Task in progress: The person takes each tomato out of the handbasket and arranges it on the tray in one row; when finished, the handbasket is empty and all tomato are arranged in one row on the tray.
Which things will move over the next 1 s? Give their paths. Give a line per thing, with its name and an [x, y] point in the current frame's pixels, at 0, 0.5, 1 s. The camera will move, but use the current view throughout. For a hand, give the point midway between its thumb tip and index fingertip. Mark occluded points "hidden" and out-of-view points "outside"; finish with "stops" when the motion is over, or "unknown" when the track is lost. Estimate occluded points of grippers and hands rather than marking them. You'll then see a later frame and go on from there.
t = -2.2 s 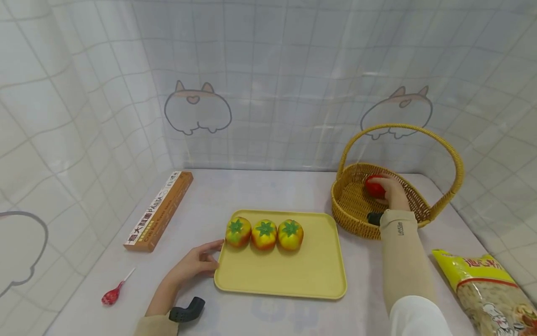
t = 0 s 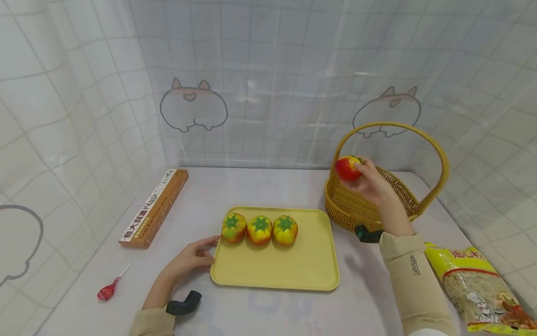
red and yellow tomato: hidden [339, 179] [322, 203]

